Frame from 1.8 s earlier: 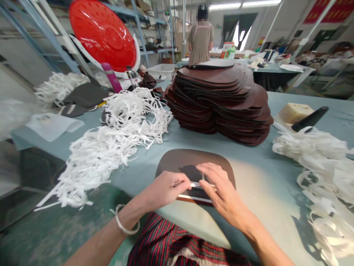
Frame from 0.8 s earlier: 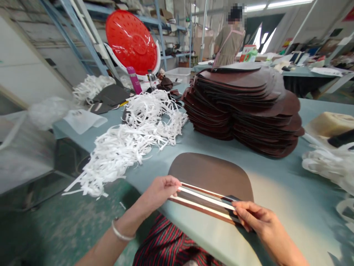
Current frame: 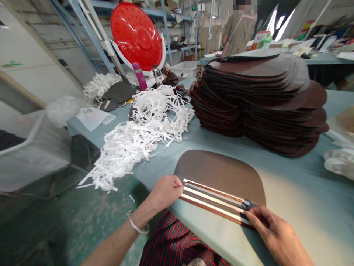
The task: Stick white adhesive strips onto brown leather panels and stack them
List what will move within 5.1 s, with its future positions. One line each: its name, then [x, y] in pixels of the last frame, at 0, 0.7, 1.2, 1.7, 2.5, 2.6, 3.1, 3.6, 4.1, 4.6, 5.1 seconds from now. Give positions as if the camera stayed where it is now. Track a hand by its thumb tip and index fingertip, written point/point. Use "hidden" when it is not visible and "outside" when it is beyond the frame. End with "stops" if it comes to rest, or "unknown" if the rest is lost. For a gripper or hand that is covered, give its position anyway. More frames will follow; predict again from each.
white adhesive strip: [213, 199] [217, 200] [222, 200] [238, 201] [205, 183] [201, 184] [213, 195] stops
left hand: [179, 188]/[180, 191] [179, 188]/[181, 191] [179, 187]/[181, 189] [187, 207]/[198, 194] [191, 188]/[195, 178] [191, 187]/[194, 178] [187, 185]/[185, 176] [185, 185]/[185, 177] [186, 185]/[186, 173] [188, 186]/[189, 173] [189, 185]/[190, 172]
right hand: [248, 213]/[251, 223] [249, 212]/[250, 220] [250, 211]/[249, 219] [255, 217]/[252, 218] [223, 199]/[213, 194] [223, 196]/[218, 198] [225, 187]/[222, 191] [196, 177]/[189, 178] [200, 188]/[195, 183] [241, 220]/[231, 208] [218, 195]/[210, 186]

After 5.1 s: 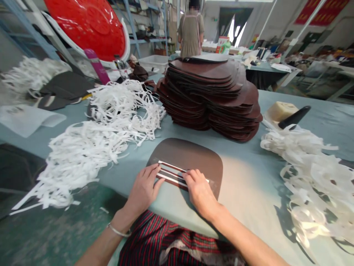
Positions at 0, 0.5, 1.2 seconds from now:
left hand: [162, 179]/[162, 167] [163, 178]/[163, 167] [183, 192]/[191, 183]
right hand: [189, 182]/[182, 175] [198, 193]/[194, 191] [206, 195]/[199, 189]

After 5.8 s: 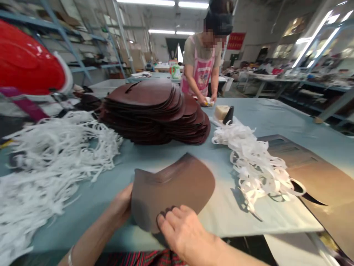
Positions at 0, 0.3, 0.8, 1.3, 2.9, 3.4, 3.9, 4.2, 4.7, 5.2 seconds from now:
brown leather panel with slot: [174, 192] [163, 207] [160, 213] [158, 211] [188, 185] [168, 212] stops
wide white adhesive strip: hidden hidden hidden hidden hidden hidden [254, 142] [237, 149] [193, 191] [162, 196]
right hand: [165, 232]/[163, 220] [189, 176]/[192, 173] [184, 179]/[185, 176] [193, 179]/[189, 178] [207, 173]/[208, 170] [252, 152]/[250, 153] [255, 152]/[249, 148] [241, 155]/[247, 148] [219, 154]/[218, 149] [185, 196]/[185, 199]

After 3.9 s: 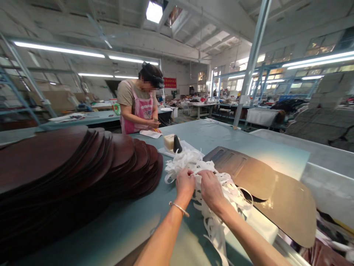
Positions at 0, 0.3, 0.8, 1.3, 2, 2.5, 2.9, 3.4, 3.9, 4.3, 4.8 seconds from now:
wide white adhesive strip: [195, 174] [183, 191] outside hidden outside outside outside outside outside outside outside
left hand: [193, 176]/[193, 174] [170, 187]/[167, 186] [103, 265]/[108, 258] outside outside outside outside outside outside outside outside
right hand: [203, 180]/[197, 177] [194, 187]/[197, 176] [161, 214]/[159, 206] outside outside outside outside outside outside outside outside

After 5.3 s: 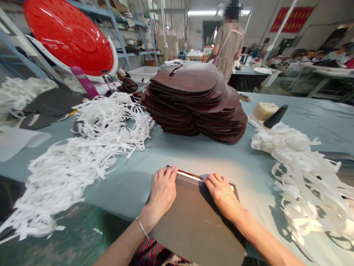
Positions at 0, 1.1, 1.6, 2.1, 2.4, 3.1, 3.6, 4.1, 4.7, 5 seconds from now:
thin white adhesive strip: hidden hidden hidden hidden hidden hidden hidden hidden [132, 150] [167, 160]
left hand: [172, 181]/[178, 169] [174, 182]/[182, 173] [177, 184]/[186, 175] [189, 188]/[197, 179] [197, 194]/[205, 184] [216, 205]/[223, 196] [227, 212]/[227, 198] [145, 174]/[151, 168] [124, 150]/[128, 143] [122, 147]/[124, 144]
right hand: [210, 187]/[204, 182] [229, 187]/[222, 186] [197, 185]/[193, 182] [225, 201]/[217, 195] [234, 205]/[226, 201] [237, 207]/[235, 209] [242, 213]/[230, 205] [187, 172]/[186, 170] [138, 152]/[135, 156] [178, 153]/[181, 157]

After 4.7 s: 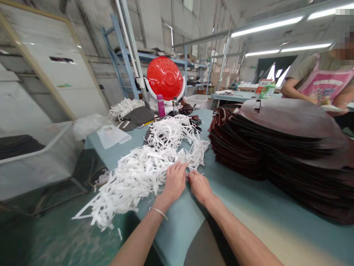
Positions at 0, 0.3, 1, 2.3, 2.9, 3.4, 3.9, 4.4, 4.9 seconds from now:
brown leather panel with slot: [213, 250] [213, 250] [213, 250] [213, 250] [213, 250] [213, 250] [213, 250] [213, 250] outside
thin white adhesive strip: [188, 174] [238, 212] outside outside outside outside outside outside outside
left hand: [182, 173]/[187, 166] [180, 168]/[182, 165] [240, 221]/[230, 219] [220, 254]/[216, 261] [220, 253]/[215, 253] outside outside [214, 249]/[207, 219] [204, 211]/[201, 195]
right hand: [193, 180]/[189, 182] [252, 206]/[255, 214] outside outside outside outside outside outside outside

